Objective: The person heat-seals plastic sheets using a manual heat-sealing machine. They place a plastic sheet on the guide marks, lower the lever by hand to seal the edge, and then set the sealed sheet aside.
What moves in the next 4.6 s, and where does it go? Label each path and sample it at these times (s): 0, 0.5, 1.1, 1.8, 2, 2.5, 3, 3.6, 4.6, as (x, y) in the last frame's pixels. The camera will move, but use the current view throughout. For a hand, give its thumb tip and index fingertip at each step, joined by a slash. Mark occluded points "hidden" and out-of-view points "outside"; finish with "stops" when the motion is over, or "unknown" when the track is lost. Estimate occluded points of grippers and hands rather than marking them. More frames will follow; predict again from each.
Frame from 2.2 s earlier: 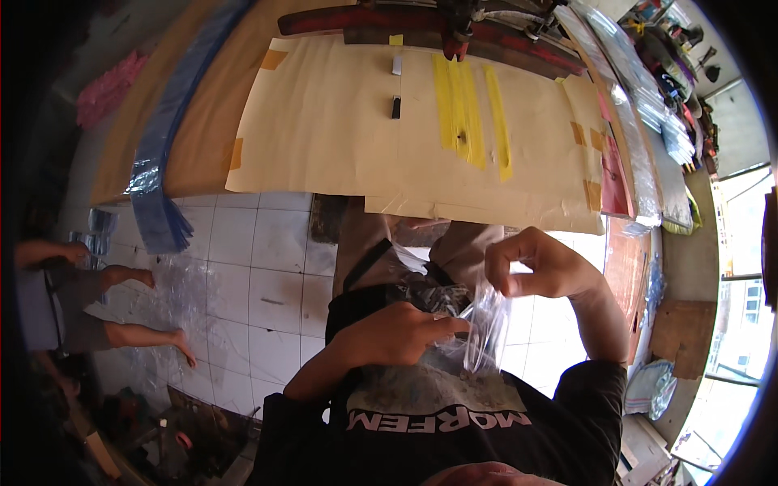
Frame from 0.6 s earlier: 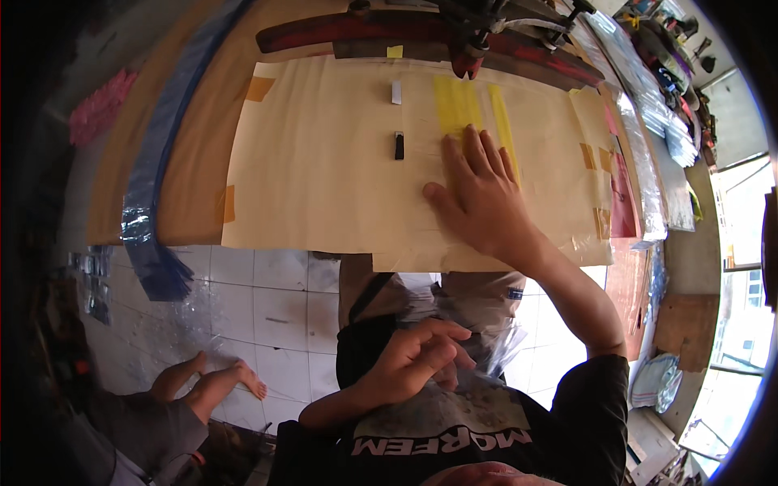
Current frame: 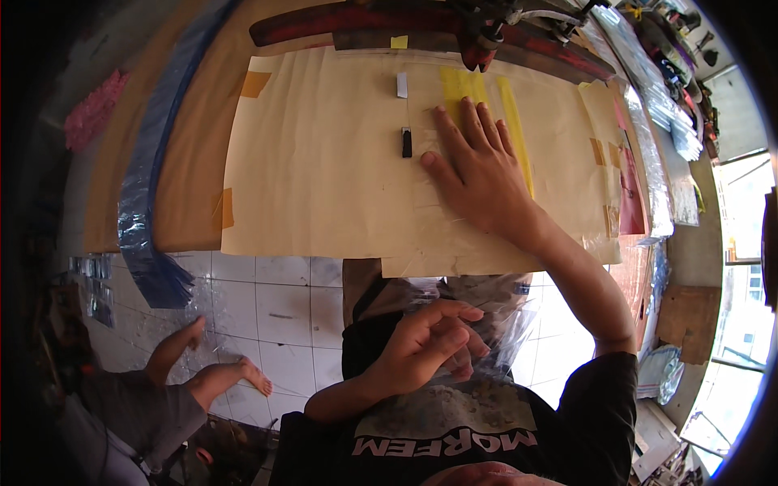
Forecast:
bundle of clear plastic sheets: (484, 332) (484, 335) (477, 332) (471, 334) (471, 335) (469, 336) (469, 336) (467, 334) (463, 320)
clear plastic sheet: (469, 166) (464, 156) (464, 152) (466, 153) (466, 151) (467, 151) (466, 151) (468, 152) hidden
left hand: (460, 331)/(476, 309) (459, 337)/(474, 316) (456, 339)/(472, 317) (449, 336)/(461, 316) (448, 335)/(461, 316) (450, 336)/(463, 316) (450, 335)/(463, 316) (449, 335)/(461, 315) (442, 332)/(454, 314)

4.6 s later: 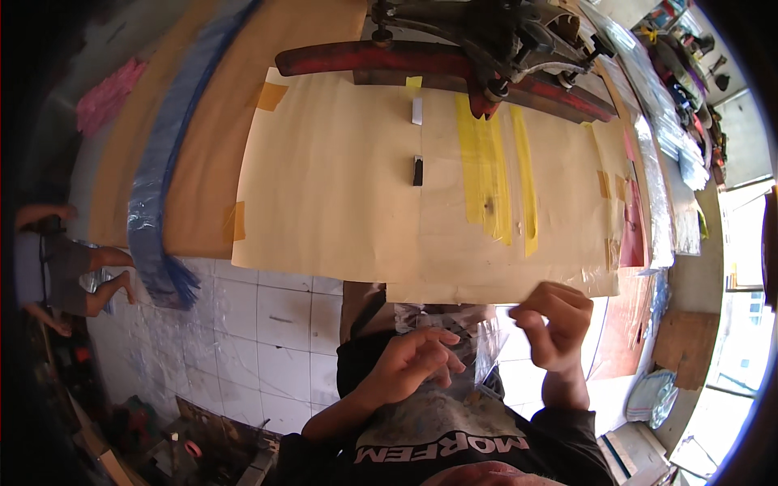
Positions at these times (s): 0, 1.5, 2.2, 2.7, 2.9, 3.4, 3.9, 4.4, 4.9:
bundle of clear plastic sheets: (462, 343) (482, 346) (485, 358) (484, 354) (486, 350) (482, 341) stops
clear plastic sheet: hidden (503, 331) (504, 193) (486, 190) (485, 184) (481, 186) (479, 181) (477, 181) hidden
left hand: (441, 353)/(453, 336) (465, 338)/(472, 318) (479, 399)/(496, 391) (469, 380)/(486, 363) (465, 362)/(480, 348) (459, 339)/(471, 319) stops
right hand: (518, 309)/(516, 310) (541, 299)/(521, 309) (521, 140)/(515, 122) (456, 175)/(463, 129) (452, 164)/(467, 119) (441, 175)/(463, 124) stops

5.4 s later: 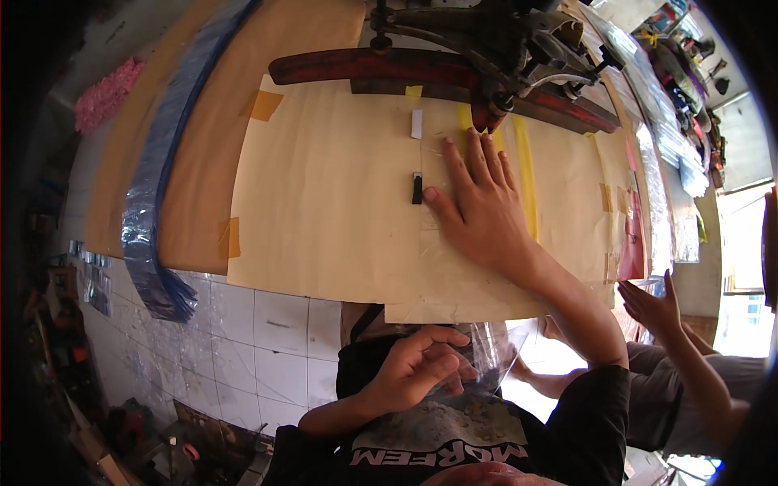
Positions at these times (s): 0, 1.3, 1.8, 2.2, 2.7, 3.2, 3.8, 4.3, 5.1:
bundle of clear plastic sheets: (474, 355) (471, 359) (470, 360) (465, 361) (479, 361) (478, 374) (463, 352) (537, 322) hidden
clear plastic sheet: hidden hidden hidden hidden (504, 328) (506, 240) (580, 218) hidden hidden
left hand: (450, 358)/(463, 339) (448, 354)/(458, 333) (449, 353)/(458, 333) (449, 350)/(457, 331) (484, 349)/(491, 331) (485, 421)/(500, 413) (454, 369)/(457, 362) (479, 326)/(529, 318) (593, 280)/(606, 263)

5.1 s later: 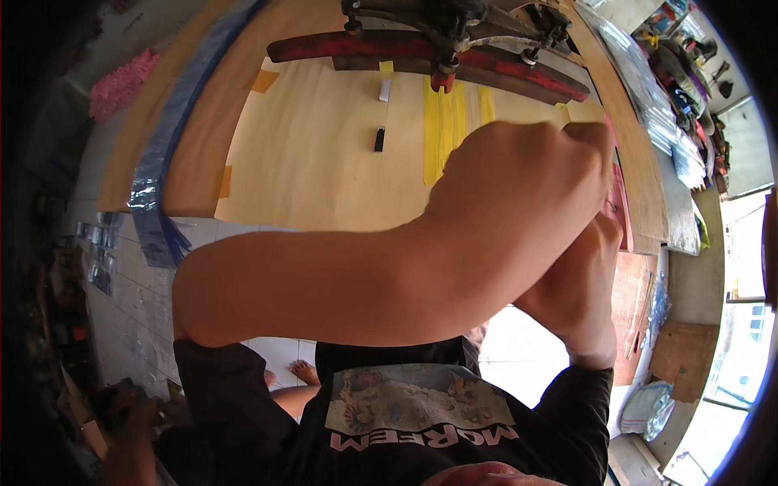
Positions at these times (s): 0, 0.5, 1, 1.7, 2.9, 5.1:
bundle of clear plastic sheets: hidden hidden (447, 289) (247, 386) (496, 261) (512, 260)
left hand: (531, 197)/(534, 170) (525, 294)/(550, 252) (476, 287)/(492, 208) (362, 474)/(392, 400) (409, 320)/(403, 260) (439, 326)/(425, 244)
right hand: (498, 239)/(527, 192) (574, 234)/(572, 221) (582, 224)/(566, 221) (428, 306)/(380, 251) (730, 135)/(671, 64) (710, 247)/(700, 196)

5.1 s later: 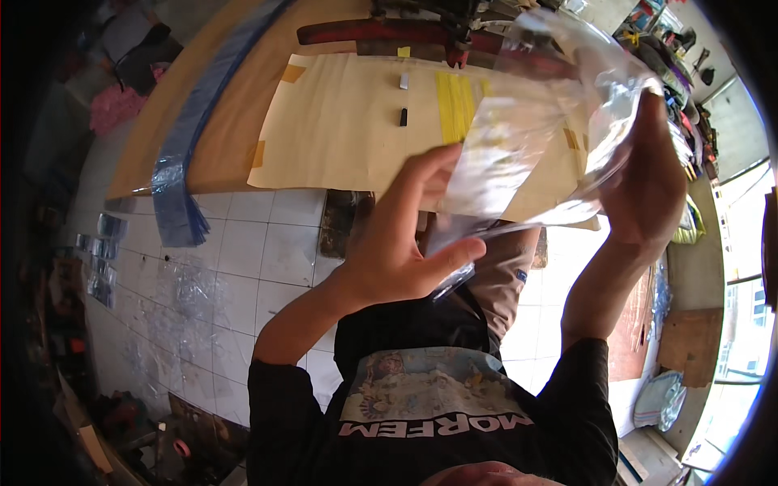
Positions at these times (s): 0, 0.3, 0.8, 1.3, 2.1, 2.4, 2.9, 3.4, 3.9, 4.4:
bundle of clear plastic sheets: (535, 152) (471, 206) (444, 251) (446, 284) (426, 293) (428, 293) (438, 297) (451, 247) (457, 249) (455, 258)
left hand: (480, 241)/(463, 166) (472, 247)/(473, 197) (419, 216)/(450, 231) (454, 312)/(466, 274) (454, 343)/(469, 314) (453, 341)/(468, 312) (442, 331)/(464, 313) (454, 244)/(457, 229) (458, 231)/(465, 233) (460, 244)/(465, 250)
right hand: (666, 119)/(642, 82) (523, 177)/(499, 168) (466, 275)/(458, 269) (454, 221)/(456, 199) (395, 233)/(396, 227) (394, 242)/(393, 235) (432, 267)/(424, 263) (479, 233)/(485, 231) (479, 237)/(486, 233) (469, 248)/(467, 233)

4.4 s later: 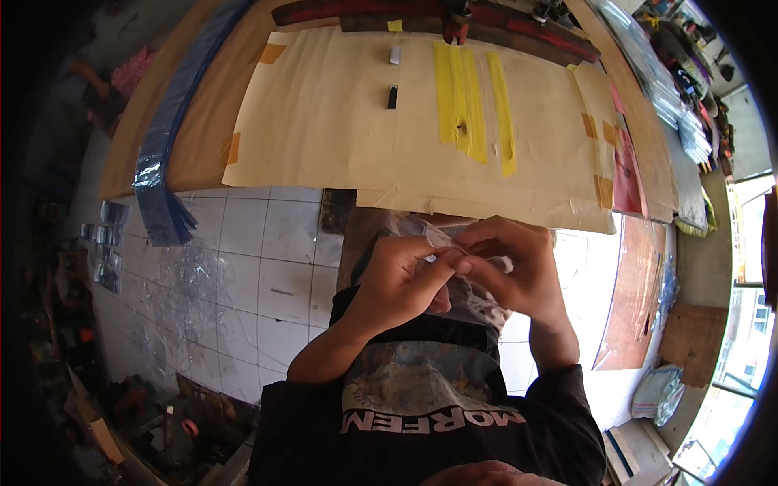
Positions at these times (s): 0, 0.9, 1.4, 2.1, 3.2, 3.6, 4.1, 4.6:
bundle of clear plastic sheets: (450, 267) (432, 286) (422, 300) (417, 312) (435, 264) (434, 260) (432, 259) (428, 255)
clear plastic sheet: hidden hidden hidden (535, 204) (455, 139) (449, 134) hidden hidden
left hand: (455, 253)/(463, 257) (410, 308)/(419, 317) (430, 299)/(436, 304) (417, 347)/(437, 324) (435, 303)/(450, 243) (430, 297)/(447, 243) (423, 294)/(439, 243) (423, 283)/(440, 234)
right hand: (466, 256)/(464, 239) (465, 231)/(458, 213) (452, 340)/(433, 276) (595, 183)/(561, 178) (414, 124)/(435, 81) (412, 115)/(436, 78) unknown

